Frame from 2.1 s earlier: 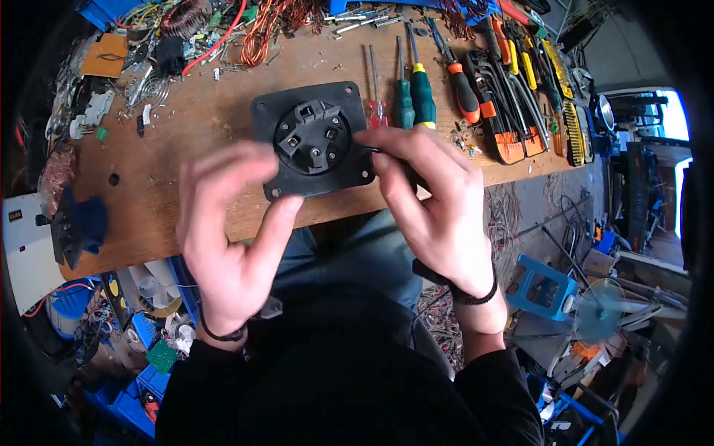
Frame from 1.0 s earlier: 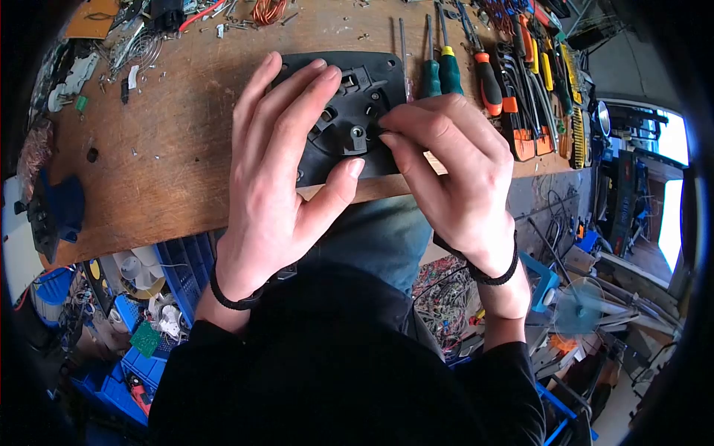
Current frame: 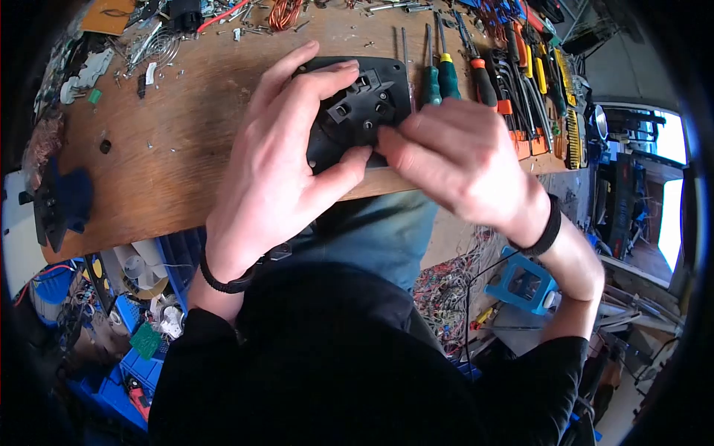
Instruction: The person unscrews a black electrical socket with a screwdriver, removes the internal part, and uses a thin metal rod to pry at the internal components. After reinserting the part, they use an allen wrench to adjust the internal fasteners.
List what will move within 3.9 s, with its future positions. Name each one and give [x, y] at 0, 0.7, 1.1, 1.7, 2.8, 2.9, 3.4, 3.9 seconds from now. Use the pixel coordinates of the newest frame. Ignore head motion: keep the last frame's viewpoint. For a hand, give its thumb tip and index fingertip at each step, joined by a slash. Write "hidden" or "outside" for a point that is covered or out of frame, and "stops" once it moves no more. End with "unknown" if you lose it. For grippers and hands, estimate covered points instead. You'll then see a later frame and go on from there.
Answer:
black and blue electrical socket: [354, 109] [380, 114] [394, 127] [384, 138] [388, 147] [389, 148] [396, 160] [400, 131]
black allen wrench: [377, 145] [429, 128] [435, 135] [424, 128] [423, 138] [423, 138] [418, 162] [386, 177]
left hand: [345, 145]/[360, 74] [380, 139]/[393, 107] [393, 125]/[390, 109] [398, 123]/[388, 106] [400, 125]/[387, 108] [401, 126]/[391, 109] [399, 127]/[404, 116] [355, 134]/[382, 119]
right hand: [407, 155]/[393, 134] [435, 136]/[435, 115] [446, 140]/[445, 130] [434, 135]/[426, 138] [433, 152]/[422, 144] [432, 152]/[421, 133] [423, 183]/[416, 151] [381, 231]/[364, 206]

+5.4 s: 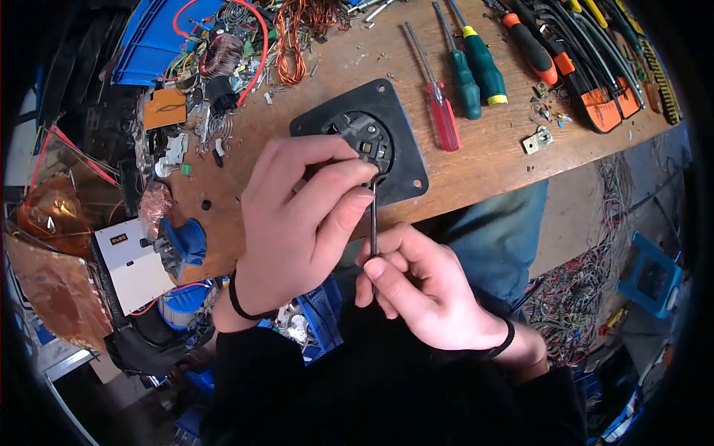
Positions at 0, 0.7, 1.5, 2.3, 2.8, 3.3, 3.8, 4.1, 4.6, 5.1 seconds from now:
black and blue electrical socket: [359, 145] [362, 145] [366, 145] [369, 144] [370, 148] [371, 146] [361, 145] [359, 144] [361, 146] [346, 157]
black allen wrench: [374, 223] [365, 230] [355, 231] [388, 231] [352, 226] [372, 216] [655, 95] [653, 91] hidden hidden
left hand: [358, 196]/[364, 167] [354, 190]/[357, 168] [353, 181]/[354, 167] [366, 161]/[354, 163] [357, 167]/[347, 164] [342, 171]/[351, 157] [341, 192]/[343, 161] [341, 191]/[341, 161] [344, 192]/[343, 162] [358, 196]/[346, 169]
right hand: [370, 264]/[362, 261] [361, 264]/[359, 265] [350, 256]/[344, 267] [380, 290]/[388, 247] [345, 278]/[347, 265] [381, 313]/[378, 287] [649, 120]/[650, 109] [640, 108]/[642, 96] [629, 96]/[629, 90] [649, 99]/[646, 105]

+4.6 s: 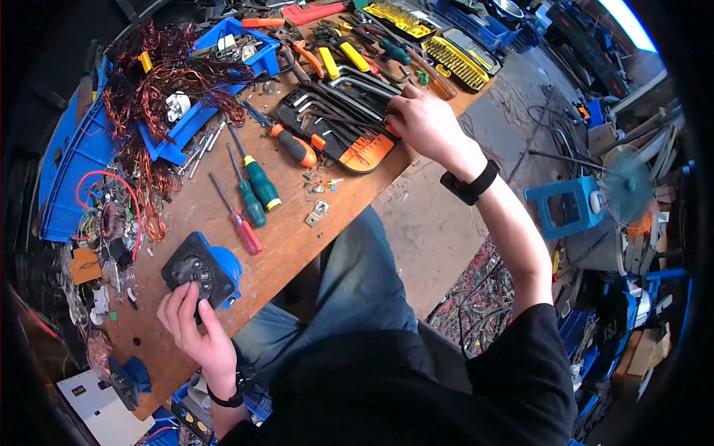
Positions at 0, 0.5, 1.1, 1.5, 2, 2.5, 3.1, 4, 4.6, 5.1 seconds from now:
black and blue electrical socket: [200, 273] [190, 283] [188, 288] [188, 288] [188, 290] [189, 291] [187, 292] [186, 298] [193, 298] [193, 301]
black allen wrench: hidden hidden [243, 322] [223, 327] [201, 280] [197, 281] [194, 278] [193, 292] [199, 286] [189, 293]
left hand: [198, 303]/[190, 286] [205, 303]/[189, 290] [231, 339]/[213, 327] [224, 333]/[205, 328] [190, 302]/[168, 279] [190, 303]/[170, 280] [191, 303]/[170, 280] [193, 312]/[169, 291] [205, 315]/[173, 272] [207, 314]/[171, 281]
right hand: [395, 116]/[396, 109] [393, 111]/[398, 116] [270, 317]/[265, 308] [233, 324]/[220, 312] [211, 277]/[196, 274] [217, 282]/[197, 281] [216, 286]/[194, 285] [204, 292]/[193, 285] [219, 287]/[198, 290] [194, 299]/[191, 289]

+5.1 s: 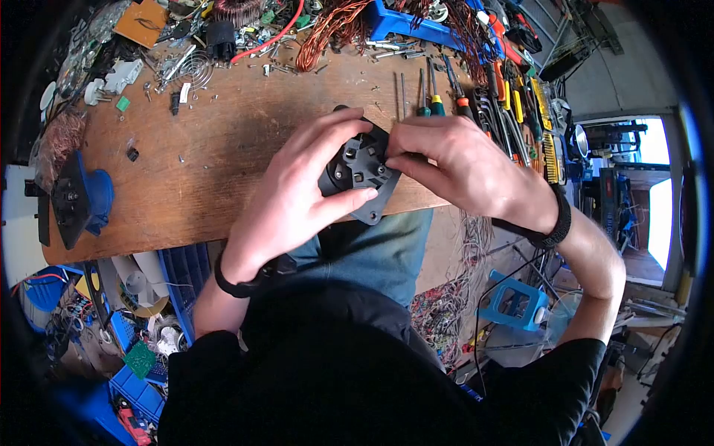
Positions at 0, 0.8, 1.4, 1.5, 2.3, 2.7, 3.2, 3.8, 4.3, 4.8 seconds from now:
black and blue electrical socket: [359, 165] [360, 164] [362, 164] [362, 164] [363, 165] [363, 163] [368, 162] [369, 165] [381, 168] [374, 168]
black allen wrench: [393, 158] [391, 159] [403, 157] [401, 153] [395, 154] [416, 149] [411, 156] [406, 153] [406, 155] [411, 149]
left hand: [362, 190]/[365, 126] [365, 194]/[362, 127] [364, 195]/[363, 126] [365, 194]/[364, 125] [370, 192]/[361, 125] [365, 194]/[360, 123] [373, 192]/[384, 149] [375, 187]/[383, 150] [390, 156]/[386, 147] [390, 153]/[380, 145]
right hand: [397, 169]/[403, 157] [403, 166]/[406, 155] [401, 166]/[417, 162] [399, 167]/[415, 164] [403, 158]/[414, 161] [424, 162]/[416, 147] [421, 162]/[417, 147] [417, 160]/[415, 147] [420, 158]/[421, 148] [430, 150]/[416, 139]

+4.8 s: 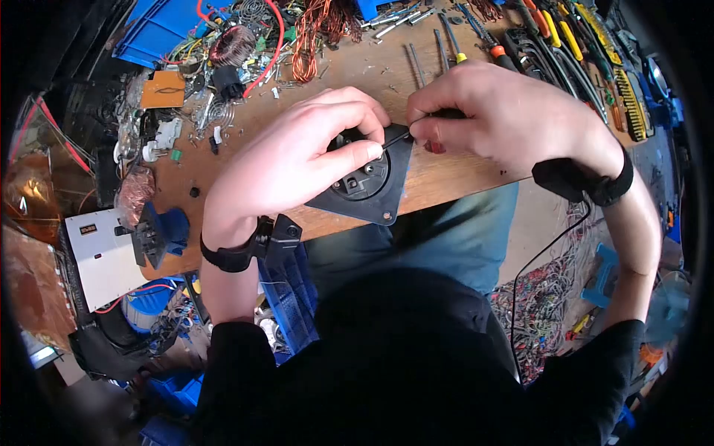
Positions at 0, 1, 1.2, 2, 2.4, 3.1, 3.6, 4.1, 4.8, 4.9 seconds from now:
black and blue electrical socket: [359, 171] [361, 169] [361, 169] [360, 170] [357, 171] [361, 171] [384, 169] [381, 160] [373, 161] [375, 159]
black allen wrench: [402, 136] [389, 127] [387, 125] [408, 154] [402, 166] [397, 164] [424, 152] [419, 157] [429, 171] [439, 172]
left hand: [373, 150]/[366, 143] [372, 149]/[375, 140] [367, 149]/[374, 138] [372, 161]/[372, 154] [370, 161]/[369, 155] [370, 227]/[394, 145] [396, 213]/[403, 144] [412, 198]/[394, 135] [392, 204]/[366, 124] [393, 203]/[368, 128]
right hand: [421, 132]/[411, 121] [406, 119]/[418, 127] [397, 122]/[403, 120] [435, 167]/[441, 159] [429, 183]/[423, 162] [424, 197]/[415, 170] [442, 170]/[445, 153] [421, 170]/[445, 176] [451, 192]/[446, 177] [457, 196]/[451, 185]

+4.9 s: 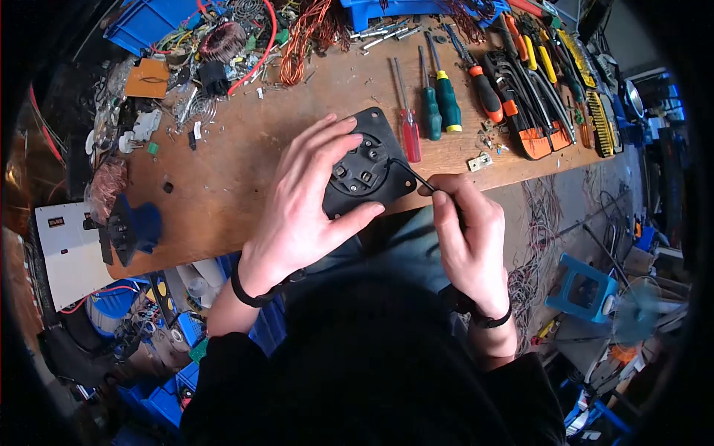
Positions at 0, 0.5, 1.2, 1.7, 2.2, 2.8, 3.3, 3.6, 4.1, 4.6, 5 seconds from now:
black allen wrench: [418, 177] [415, 207] [392, 204] [400, 192] [395, 202] [420, 182] [414, 186] [416, 191] [410, 204] [406, 215] [396, 223]
left hand: [373, 205]/[356, 133] [347, 202]/[341, 141] [337, 192]/[348, 163] [349, 211]/[364, 183] [344, 234]/[369, 194] [388, 229]/[409, 188] [390, 227]/[397, 188] unknown
right hand: [434, 200]/[429, 190] [427, 221]/[423, 213] [406, 219]/[401, 207] [414, 202]/[408, 190] [405, 215]/[406, 206] [429, 189]/[437, 183] [429, 194]/[436, 186] [426, 199]/[440, 199] [408, 217]/[427, 232] [409, 237]/[412, 225] [399, 245]/[400, 249]

